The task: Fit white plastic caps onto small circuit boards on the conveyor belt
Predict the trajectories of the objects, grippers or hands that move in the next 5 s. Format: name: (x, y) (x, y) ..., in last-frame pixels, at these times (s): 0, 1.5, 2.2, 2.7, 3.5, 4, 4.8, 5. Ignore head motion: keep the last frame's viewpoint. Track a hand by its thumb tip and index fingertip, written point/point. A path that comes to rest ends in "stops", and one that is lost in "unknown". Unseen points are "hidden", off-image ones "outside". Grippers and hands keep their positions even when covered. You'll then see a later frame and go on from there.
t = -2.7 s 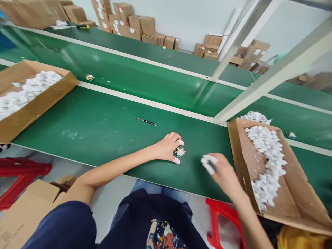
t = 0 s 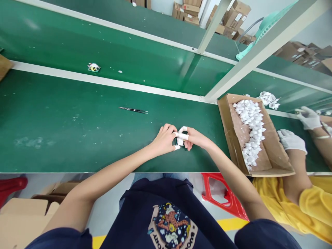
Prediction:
small green circuit board: (178, 142) (175, 142) (174, 141) (182, 89) (199, 85) (199, 85) hidden hidden
small green circuit board: (94, 68) (94, 68) (94, 68) (94, 68) (155, 79) (183, 130) (184, 131) (183, 133)
white plastic cap: (180, 141) (177, 140) (177, 141) (181, 87) (199, 84) (199, 84) hidden hidden
left hand: (177, 144)/(177, 138) (175, 145)/(178, 138) (175, 143)/(178, 134) (169, 126)/(173, 123) (170, 129)/(174, 127) (173, 137)/(176, 125) (177, 136)/(177, 126) (177, 139)/(177, 128)
right hand: (178, 138)/(179, 137) (182, 144)/(183, 140) (179, 138)/(179, 136) (182, 94)/(184, 90) (157, 84)/(155, 83) (187, 132)/(180, 123) (245, 124)/(245, 124) (247, 124)/(246, 125)

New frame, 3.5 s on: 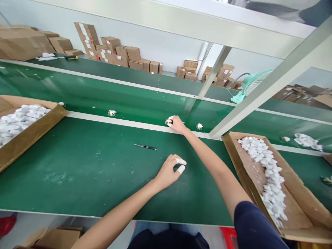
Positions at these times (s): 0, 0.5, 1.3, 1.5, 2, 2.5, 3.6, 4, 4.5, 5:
small green circuit board: (169, 122) (198, 171) (201, 172) (198, 173) (197, 172) (196, 173) (187, 176) stops
left hand: (183, 167)/(186, 165) (185, 175)/(188, 162) (189, 174)/(188, 163) (189, 177)/(188, 165) stops
right hand: (169, 123)/(168, 123) (199, 170)/(191, 160) (262, 161)/(262, 162) (263, 162)/(264, 163) (265, 162)/(264, 161) (267, 164)/(264, 162) (191, 175)/(190, 169) (192, 172)/(189, 171) (188, 170)/(189, 170) (190, 173)/(190, 170)

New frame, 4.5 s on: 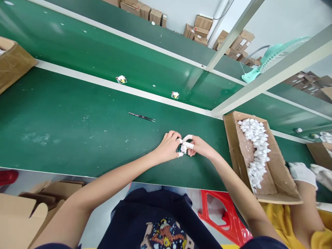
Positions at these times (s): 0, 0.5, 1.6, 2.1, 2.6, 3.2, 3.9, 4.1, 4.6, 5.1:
small green circuit board: (183, 148) (184, 148) (183, 149) (180, 151) (180, 151) (176, 150) (282, 113) stops
small green circuit board: (121, 80) (121, 80) (121, 80) (121, 80) (121, 80) (121, 80) (175, 104) (175, 105) (164, 144) (186, 145)
white plastic cap: (184, 148) (183, 147) (184, 148) (181, 150) (181, 150) (176, 149) (282, 112) stops
left hand: (180, 152)/(180, 145) (181, 152)/(180, 145) (180, 153)/(180, 144) (179, 154)/(178, 146) (180, 154)/(178, 145) (173, 134)/(174, 128) (173, 139)/(175, 136) (173, 140)/(174, 134) (170, 137)/(173, 132) (177, 145)/(178, 132)
right hand: (182, 144)/(183, 144) (183, 147)/(184, 144) (184, 150)/(190, 150) (183, 149)/(185, 148) (184, 147)/(182, 146) (179, 152)/(178, 143) (178, 103)/(182, 99) (178, 104)/(179, 102) (174, 136)/(172, 128) (202, 136)/(197, 131)

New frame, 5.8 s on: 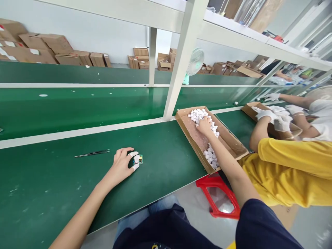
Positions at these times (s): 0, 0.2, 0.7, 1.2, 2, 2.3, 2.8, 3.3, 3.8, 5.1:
small green circuit board: (138, 160) (139, 159) (140, 158) (138, 160) (139, 160) (142, 163) (145, 166) (144, 168) (147, 167) (151, 166)
white plastic cap: hidden hidden hidden hidden hidden hidden (192, 126) (157, 163) stops
left hand: (136, 163)/(137, 155) (139, 163)/(138, 154) (139, 163)/(137, 153) (138, 165)/(138, 155) (139, 165)/(139, 156) (142, 167)/(143, 158) (146, 172)/(145, 161) (148, 172)/(146, 163) stops
right hand: (199, 125)/(201, 122) (198, 124)/(201, 120) (197, 125)/(198, 121) (196, 124)/(197, 122) (200, 125)/(200, 123) (200, 126)/(201, 122) (183, 127)/(184, 128) (150, 167)/(150, 163) (147, 169)/(150, 164) (150, 171)/(149, 163)

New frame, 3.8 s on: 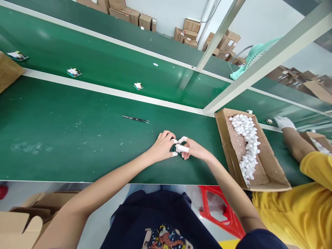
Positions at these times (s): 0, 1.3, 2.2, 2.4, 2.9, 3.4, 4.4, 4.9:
small green circuit board: (176, 148) (178, 148) (179, 149) (178, 148) (179, 147) (181, 132) (181, 100) (181, 100)
small green circuit board: (74, 73) (74, 73) (74, 73) (74, 73) (74, 73) (74, 73) (161, 116) (179, 149)
white plastic cap: (178, 147) (179, 148) (179, 148) (179, 148) (179, 147) (180, 131) (181, 99) (181, 99)
left hand: (176, 152)/(176, 144) (175, 151)/(175, 145) (176, 152)/(174, 144) (176, 152)/(175, 144) (175, 152)/(175, 144) (171, 142)/(172, 132) (166, 131)/(168, 123) (176, 156)/(178, 140)
right hand: (176, 150)/(179, 146) (181, 153)/(179, 145) (178, 154)/(179, 146) (177, 151)/(178, 146) (177, 147)/(178, 145) (177, 132)/(181, 132) (162, 121)/(161, 119) (237, 128)/(239, 126)

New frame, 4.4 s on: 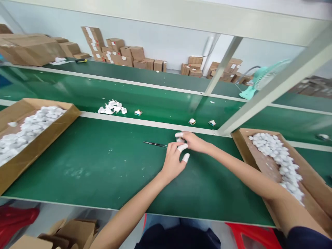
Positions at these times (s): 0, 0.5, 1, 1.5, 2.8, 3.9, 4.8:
small green circuit board: (180, 140) (201, 173) (201, 172) (202, 175) (202, 178) (201, 175) (200, 176)
white plastic cap: hidden hidden hidden (280, 141) (203, 177) stops
left hand: (187, 155)/(188, 146) (199, 182)/(199, 164) (196, 175)/(198, 167) (199, 179)/(200, 170) (201, 184)/(200, 174) stops
right hand: (181, 144)/(180, 143) (265, 148)/(268, 146) (266, 150)/(272, 148) (274, 143)/(275, 149) (202, 183)/(202, 176) (204, 182)/(202, 172) (200, 176)/(201, 172)

